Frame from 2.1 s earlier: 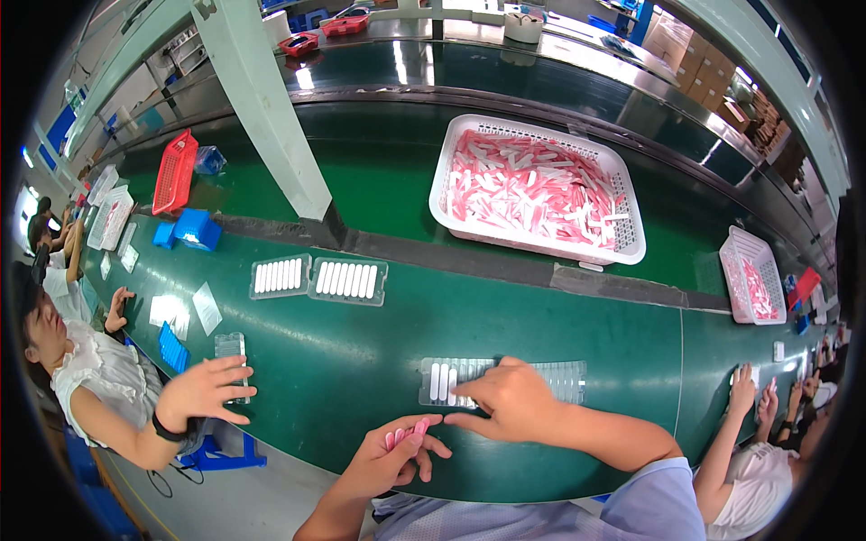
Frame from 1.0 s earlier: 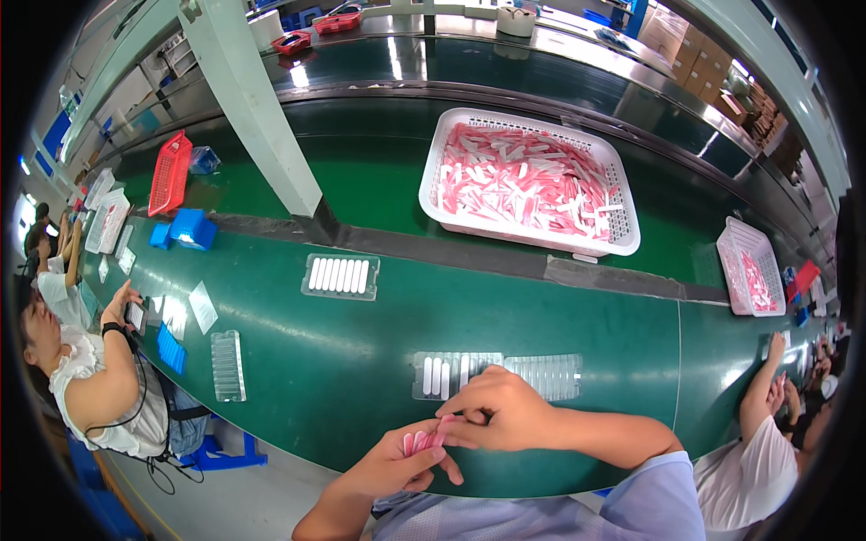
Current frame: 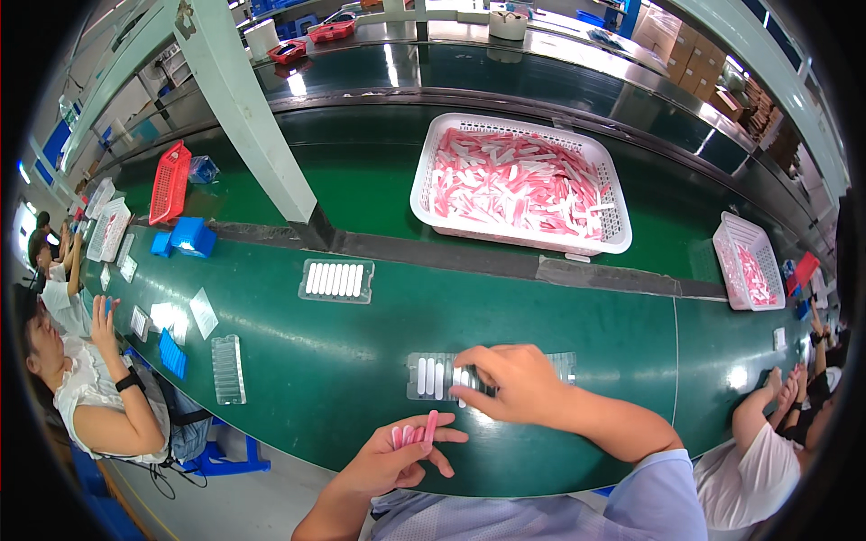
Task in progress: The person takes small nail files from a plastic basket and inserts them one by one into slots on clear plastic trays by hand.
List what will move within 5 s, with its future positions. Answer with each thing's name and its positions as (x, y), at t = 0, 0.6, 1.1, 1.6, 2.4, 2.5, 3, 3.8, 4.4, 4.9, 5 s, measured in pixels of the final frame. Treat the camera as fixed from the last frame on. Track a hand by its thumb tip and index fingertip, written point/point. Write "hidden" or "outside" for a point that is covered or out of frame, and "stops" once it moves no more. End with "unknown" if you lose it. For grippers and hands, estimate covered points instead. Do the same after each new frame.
bunch of pink and white nail files: (411, 433) (392, 438) (415, 450) (391, 450) (420, 446) (433, 450) (432, 438) (440, 413) (425, 416) (456, 413) (453, 412)
small pink and white nail file: (463, 392) (458, 369) (458, 369) (458, 369) (458, 369) (458, 369) (458, 369) (456, 365) (454, 374) stops
small pink and white nail file: hidden hidden (427, 450) (486, 368) (464, 388) (464, 388) (464, 388) (465, 377) (464, 388) (462, 374) (462, 373)
small pink and white nail file: hidden hidden hidden hidden (437, 437) (450, 448) (510, 360) (496, 337) stops
left hand: (434, 440)/(451, 417) (402, 438)/(430, 414) (430, 446)/(463, 432) (397, 450)/(433, 433) (434, 442)/(465, 431) (448, 446)/(477, 435) (456, 427)/(455, 410) (450, 405)/(456, 377) (440, 409)/(442, 381) (465, 407)/(470, 380) (464, 401)/(470, 376)
right hand: (460, 391)/(462, 365) (453, 376)/(452, 357) (445, 437)/(442, 425) (504, 358)/(507, 367) (470, 419)/(464, 409) (468, 433)/(459, 421) (529, 349)/(528, 358) (480, 406)/(478, 393) (500, 365)/(498, 340) (488, 337)/(496, 311) (491, 338)/(497, 316)

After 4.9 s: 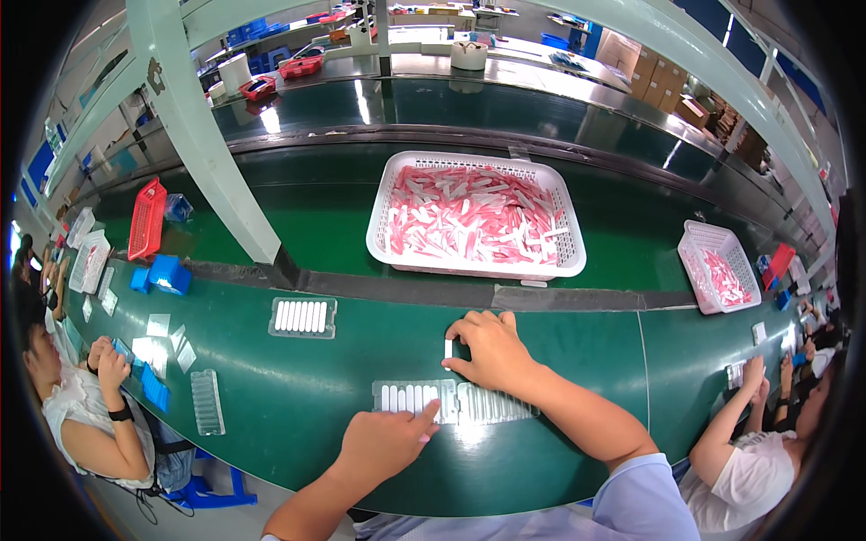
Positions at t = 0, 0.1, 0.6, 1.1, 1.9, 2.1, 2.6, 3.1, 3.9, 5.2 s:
clear plastic slotted tray: (415, 402) (415, 402) (415, 402) (415, 402) (415, 402) (413, 405) (291, 376) (242, 359) stops
bunch of pink and white nail files: (424, 438) (420, 437) (404, 433) (388, 426) (327, 450) (342, 451) (410, 478) (393, 469) (404, 465) (421, 460)
small pink and white nail file: (448, 353) (451, 359) (445, 399) (444, 404) (436, 405) (434, 405) hidden hidden hidden hidden
small pink and white nail file: hidden hidden hidden hidden hidden hidden hidden (413, 472) (477, 395) (470, 400)
small pink and white nail file: hidden hidden hidden hidden hidden hidden hidden hidden (425, 464) (481, 410)
left hand: (432, 433)/(435, 407) (430, 427)/(435, 403) (424, 427)/(433, 409) (403, 419)/(402, 398) (360, 438)/(356, 419) (353, 447)/(367, 427) (417, 488)/(447, 469) (407, 470)/(428, 448) (429, 466)/(442, 458) (441, 459)/(457, 449)
right hand: (450, 365)/(456, 340) (453, 366)/(458, 345) (446, 394)/(452, 381) (452, 395)/(454, 371) (441, 446)/(420, 401) (454, 432)/(436, 379) (326, 404)/(314, 352) (431, 464)/(421, 445) (497, 383)/(492, 386) (497, 393)/(490, 401)

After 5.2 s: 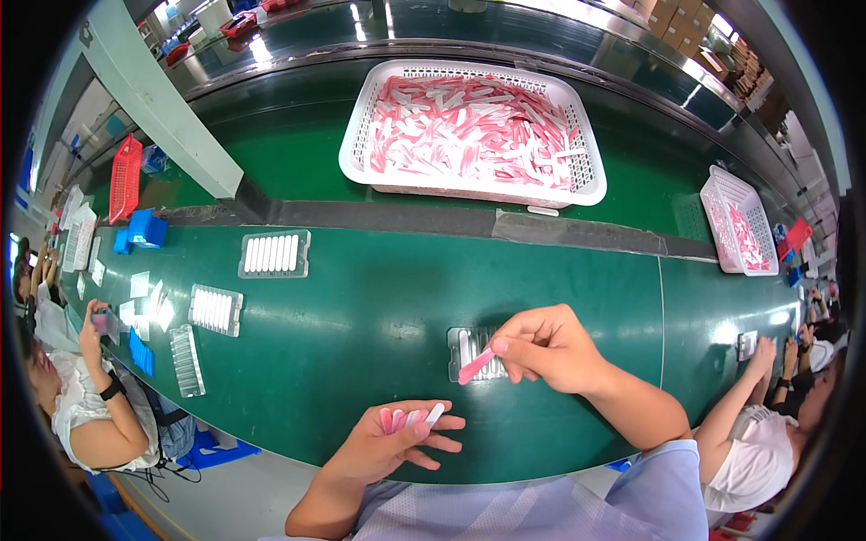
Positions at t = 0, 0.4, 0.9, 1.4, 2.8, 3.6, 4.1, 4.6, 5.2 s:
bunch of pink and white nail files: (407, 419) (408, 408) (411, 417) (412, 410) (388, 428) (401, 416) (401, 421) (408, 413) (399, 414)
small pink and white nail file: (476, 365) (489, 311) (487, 340) (492, 320) (494, 321) (476, 351) stops
small pink and white nail file: hidden hidden hidden hidden hidden (423, 411) (498, 349) (484, 354) (484, 351)
small pink and white nail file: hidden hidden hidden hidden hidden hidden (420, 418) (429, 409) (503, 366)
left hand: (429, 420)/(449, 406) (437, 408)/(451, 390) (430, 418)/(443, 401) (428, 415)/(443, 398) (414, 436)/(416, 419) (420, 425)/(428, 402) (427, 433)/(436, 408) (423, 423)/(442, 391) (418, 421)/(437, 389)
right hand: (497, 345)/(488, 354) (512, 311)/(498, 315) (508, 328)/(498, 331) (502, 327)/(507, 327) (514, 308)/(515, 328) (483, 388)/(475, 358) (503, 366)/(505, 364) (491, 385)/(488, 370) (528, 368)/(521, 360)

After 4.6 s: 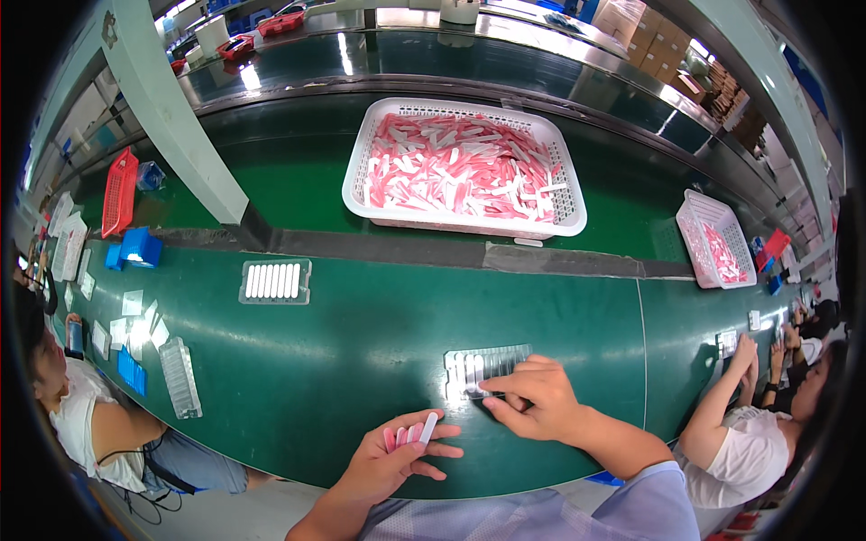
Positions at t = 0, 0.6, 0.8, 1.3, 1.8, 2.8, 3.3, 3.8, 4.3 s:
bunch of pink and white nail files: (407, 434) (399, 435) (397, 434) (402, 435) (399, 437) (422, 454) (409, 453) (408, 446) (407, 440)
small pink and white nail file: (428, 429) (498, 384) (507, 361) (490, 372) stops
small pink and white nail file: hidden hidden hidden (418, 427) (506, 364) (496, 367) stops
left hand: (423, 442)/(439, 412) (418, 440)/(434, 411) (414, 439)/(433, 414) (418, 436)/(434, 412) (422, 445)/(437, 412) (437, 463)/(462, 433) (418, 459)/(447, 431) (458, 450)/(469, 410) (417, 448)/(436, 419)
right hand: (487, 404)/(483, 390) (521, 385)/(514, 378) (522, 374)/(520, 364) (498, 399)/(491, 379) (512, 383)/(515, 378) (513, 360)/(509, 356) (514, 364)/(508, 350) (450, 450)/(455, 443) (562, 347)/(552, 351)

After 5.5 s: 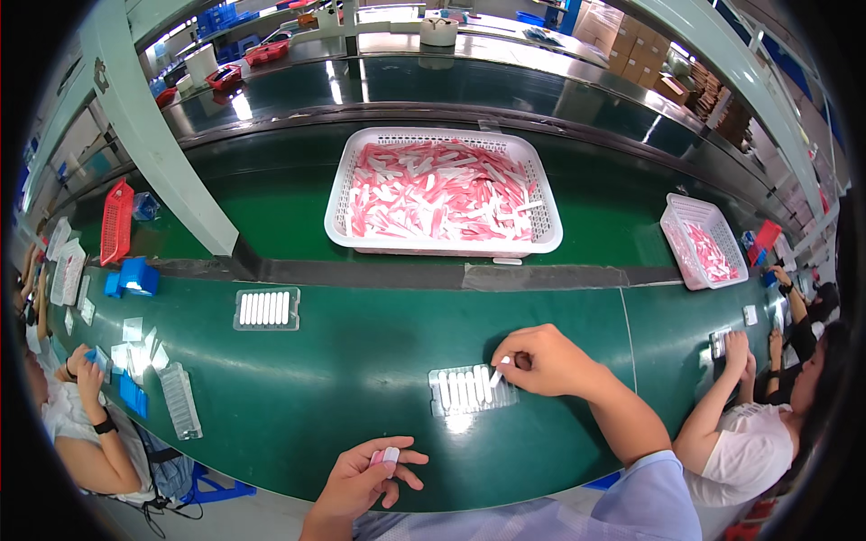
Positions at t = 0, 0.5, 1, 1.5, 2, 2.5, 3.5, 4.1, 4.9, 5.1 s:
bunch of pink and white nail files: (384, 457) (397, 450) (392, 457) (439, 462) (438, 449) (449, 451) (446, 462) (452, 460) (427, 460) (414, 456)
small pink and white nail file: hidden hidden hidden (457, 454) (456, 437) (480, 431) (508, 383) (499, 370) (502, 385) (499, 385)
left hand: (392, 463)/(409, 440) (403, 457)/(421, 432) (401, 466)/(419, 439) (450, 466)/(452, 417) (449, 453)/(460, 432) (467, 451)/(480, 444) (463, 466)/(479, 451) (462, 471)/(477, 458) (446, 464)/(448, 464) (433, 459)/(449, 450)
right hand: (504, 366)/(503, 364) (502, 396)/(511, 398) (495, 407)/(502, 388) (443, 463)/(435, 451) (476, 428)/(467, 429) (498, 425)/(492, 422) (527, 389)/(520, 377) (517, 371)/(513, 361) (508, 400)/(508, 391) (507, 410)/(504, 395)

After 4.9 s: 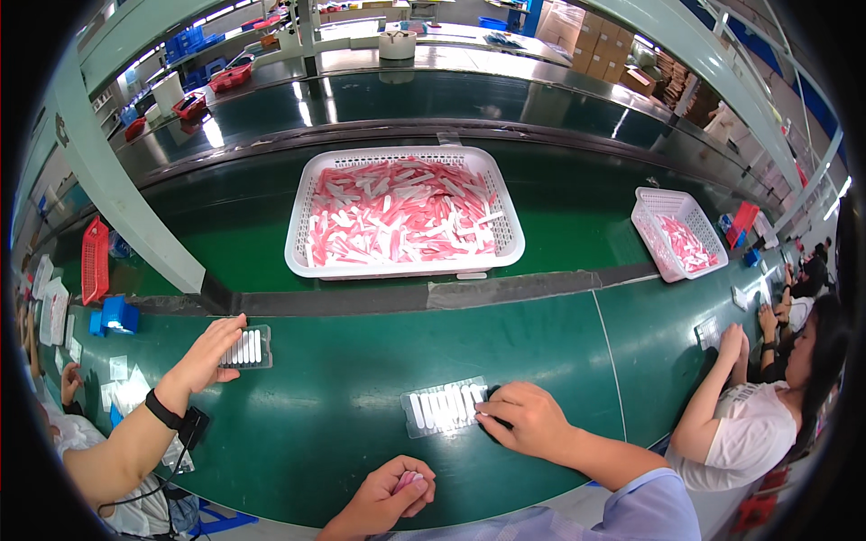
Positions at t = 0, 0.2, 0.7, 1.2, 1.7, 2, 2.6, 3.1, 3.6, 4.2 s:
clear plastic slotted tray: (447, 407) (447, 407) (444, 409) (442, 407) (452, 405) (456, 404) (389, 387) (383, 384) (269, 377) (182, 361)
stack of empty clear trays: (176, 453) (176, 453) (176, 453) (176, 453) (176, 453) (176, 453) (176, 453) (176, 453) (166, 434) (176, 434)
bunch of pink and white nail files: (410, 480) (397, 477) (388, 473) (289, 470) (234, 475) (202, 483) hidden hidden hidden hidden
left hand: (429, 483)/(431, 482) (416, 478)/(432, 468) (399, 477)/(408, 477) (304, 475)/(305, 473) (248, 473)/(248, 469) (210, 470)/(211, 468) (182, 465)/(165, 458) (177, 465)/(162, 459) (194, 454)/(177, 458) (209, 461)/(183, 468)
right hand: (485, 415)/(484, 406) (486, 425)/(482, 410) (474, 437)/(461, 402) (475, 438)/(455, 407) (485, 434)/(471, 407) (486, 426)/(478, 397) (418, 413)/(395, 393) (416, 411)/(395, 374) (293, 403)/(275, 368) (277, 441)/(245, 406)

